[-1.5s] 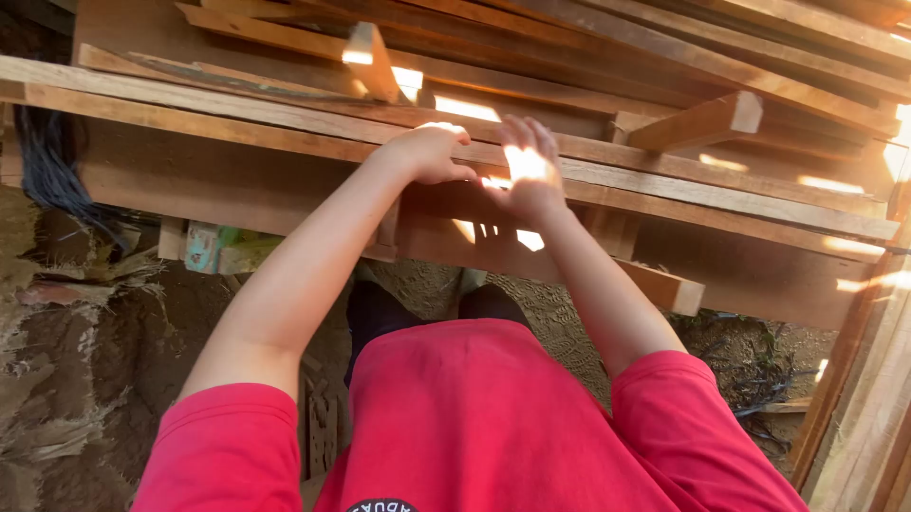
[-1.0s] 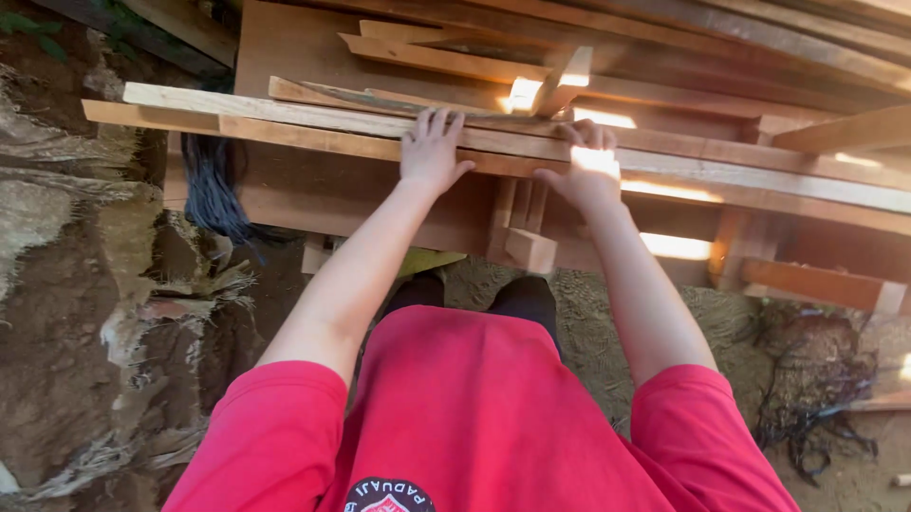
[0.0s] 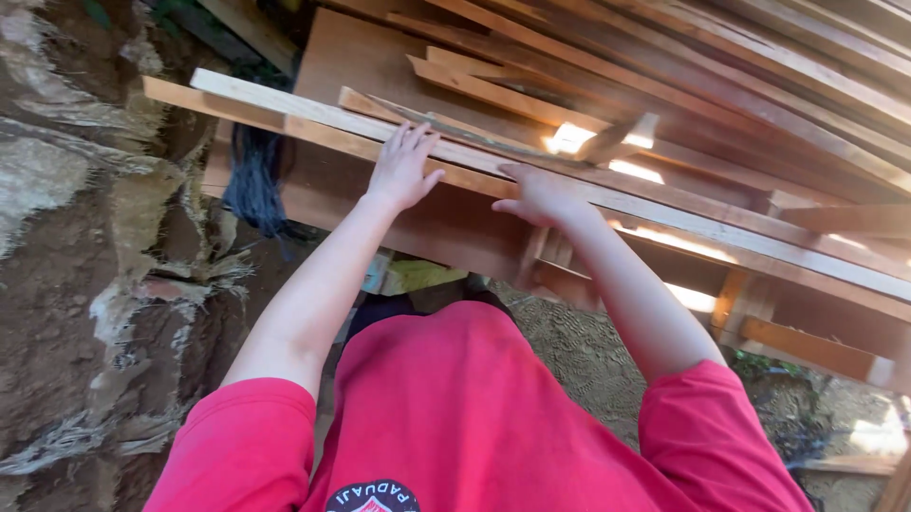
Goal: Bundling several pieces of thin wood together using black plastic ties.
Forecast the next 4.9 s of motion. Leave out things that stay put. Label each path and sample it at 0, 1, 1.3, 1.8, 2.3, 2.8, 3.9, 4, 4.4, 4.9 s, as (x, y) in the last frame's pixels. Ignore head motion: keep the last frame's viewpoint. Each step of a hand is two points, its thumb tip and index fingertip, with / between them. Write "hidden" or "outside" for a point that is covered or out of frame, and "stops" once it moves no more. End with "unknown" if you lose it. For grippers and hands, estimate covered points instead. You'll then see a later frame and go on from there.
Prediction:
black plastic tie: hidden hidden hidden (247, 156) (318, 131) (525, 91) (533, 171) (532, 167) (548, 180) (537, 217)
left hand: (443, 175)/(437, 135) (255, 165)/(260, 159) (240, 158)/(226, 151) (262, 187)/(254, 179) (277, 203)/(264, 175) (279, 186)/(260, 168) (455, 211)/(479, 206) (446, 209)/(485, 203) (465, 212)/(484, 206) (490, 238)/(509, 239)
right hand: (498, 207)/(503, 167) (269, 183)/(268, 176) (235, 152)/(232, 146) (238, 149)/(240, 160) (318, 130)/(311, 140) (516, 108)/(512, 108) (492, 128)/(511, 154) (490, 125)/(511, 148) (499, 131)/(524, 154) (554, 181)/(540, 159)

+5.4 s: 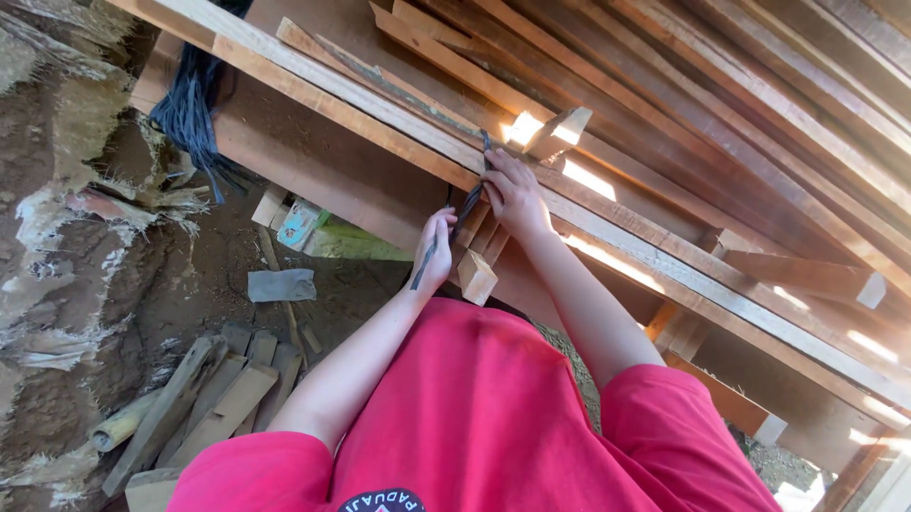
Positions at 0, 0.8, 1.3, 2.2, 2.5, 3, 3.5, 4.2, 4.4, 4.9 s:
black plastic tie: (475, 193) (480, 189) (487, 199) (471, 116) (473, 114) (469, 136) stops
left hand: (439, 220)/(455, 221) (441, 206)/(456, 212) (427, 206)/(441, 212) (462, 114)/(472, 143) (473, 109)/(475, 138) (514, 93)/(507, 90) (450, 119)/(448, 108) (471, 132)/(477, 133) (473, 139)/(471, 134) (466, 134)/(464, 130)
right hand: (484, 183)/(483, 175) (487, 189)/(488, 181) (494, 190)/(498, 190) (506, 87)/(490, 50) (480, 130)/(476, 135) (467, 146)/(464, 139) (475, 125)/(475, 153) (479, 119)/(474, 132) (479, 126)/(479, 136) (479, 139)/(481, 113)

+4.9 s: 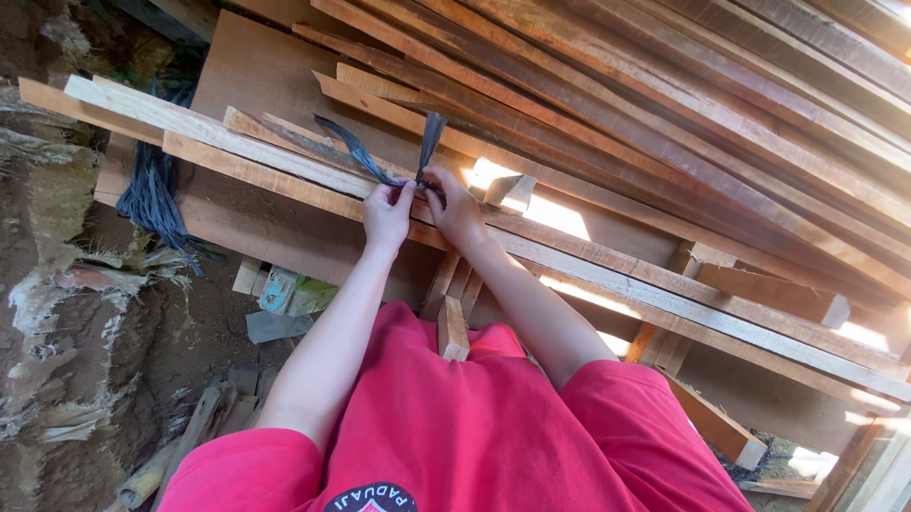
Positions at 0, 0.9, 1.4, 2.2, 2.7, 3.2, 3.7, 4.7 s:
left hand: (415, 185)/(413, 181) (414, 185)/(413, 180) (410, 178)/(419, 185) (405, 179)/(420, 206) (426, 200)/(423, 226) (424, 239)/(383, 201) (427, 195)/(423, 177) (431, 204)/(420, 225)
right hand: (427, 192)/(424, 168) (418, 197)/(416, 170) (427, 172)/(421, 175) (437, 168)/(440, 179) (439, 172)/(435, 180) stops

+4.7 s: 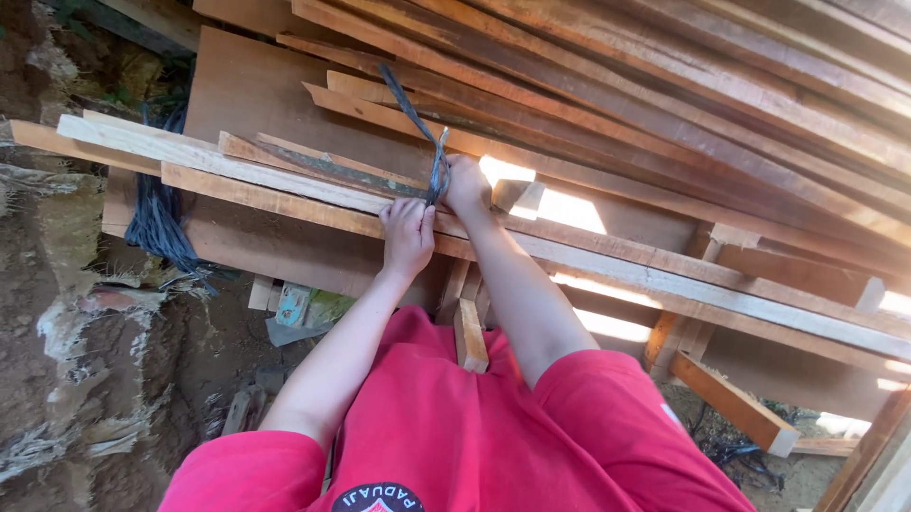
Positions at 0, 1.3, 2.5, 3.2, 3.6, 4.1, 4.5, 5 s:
left hand: (436, 206)/(427, 227) (443, 204)/(432, 227) (412, 184)/(423, 201) (446, 130)/(443, 147) (425, 184)/(425, 177) (427, 174)/(425, 174) stops

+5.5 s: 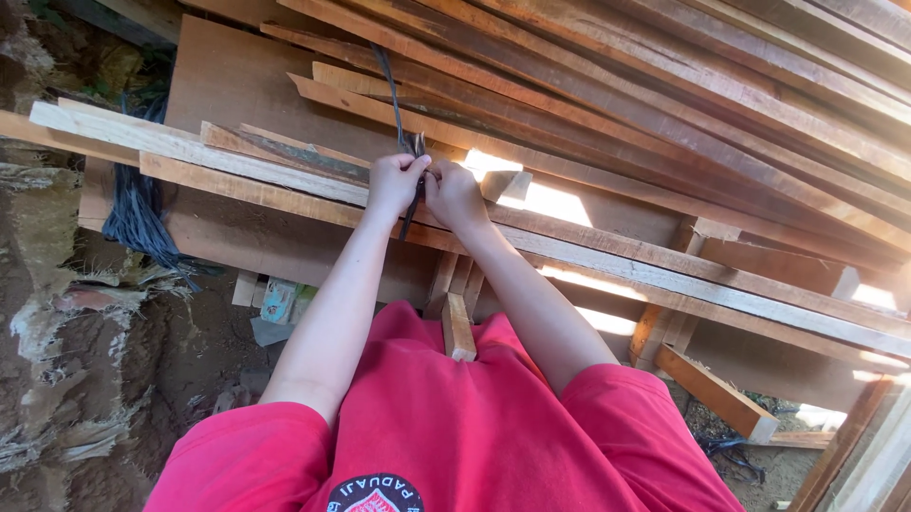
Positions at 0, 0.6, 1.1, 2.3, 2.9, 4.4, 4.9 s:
left hand: (429, 160)/(427, 173) (421, 155)/(418, 161) (421, 151)/(420, 160) (419, 147)/(418, 158) (424, 134)/(422, 147) (416, 264)/(412, 210) (418, 257)/(415, 205)
right hand: (429, 177)/(434, 183) (430, 209)/(438, 213) (435, 186)/(430, 186) (425, 206)/(419, 215) (429, 219)/(431, 207) (487, 281)/(511, 227) (495, 278)/(517, 222)

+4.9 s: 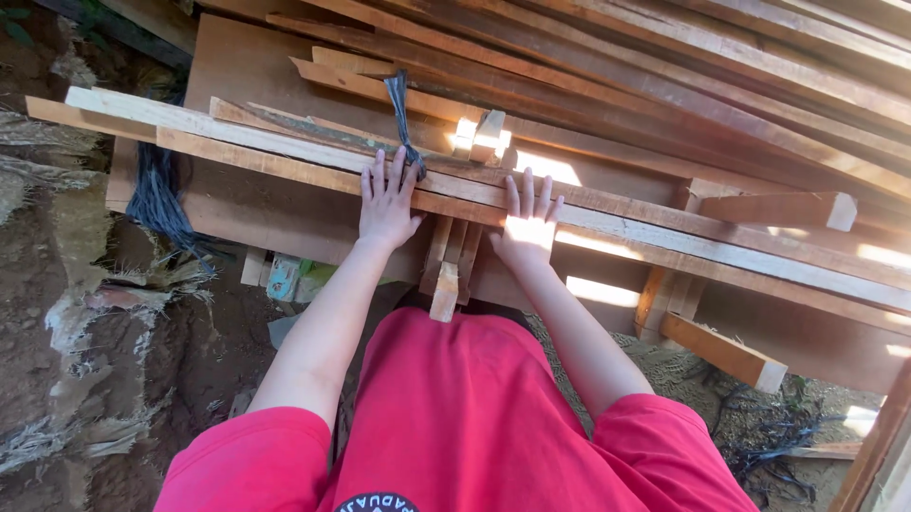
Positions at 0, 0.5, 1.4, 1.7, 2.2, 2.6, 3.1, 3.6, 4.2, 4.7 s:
black plastic tie: hidden hidden hidden hidden (188, 172) (211, 178) (296, 157) (608, 258) (692, 256) (689, 236)
bundle of thin wood strips: (527, 205) (525, 206) (555, 188) (555, 188) (555, 188) (555, 188) (555, 188) (555, 188) (559, 211) (548, 225)
left hand: (418, 217)/(414, 164) (419, 218)/(418, 161) (164, 207)/(164, 202) (127, 194)/(133, 182) (164, 203)/(160, 187) (166, 205)/(163, 189) (207, 182)/(209, 180) (562, 248)/(557, 233) (608, 266)/(639, 205) (608, 263)/(642, 207)
right hand: (493, 236)/(511, 177) (493, 234)/(514, 176) (223, 227)/(248, 209) (177, 185)/(189, 178) (182, 168)/(195, 165) (210, 188)/(208, 185) (288, 156)/(303, 162) (604, 262)/(593, 279) (687, 262)/(688, 265) (694, 238)/(694, 237)

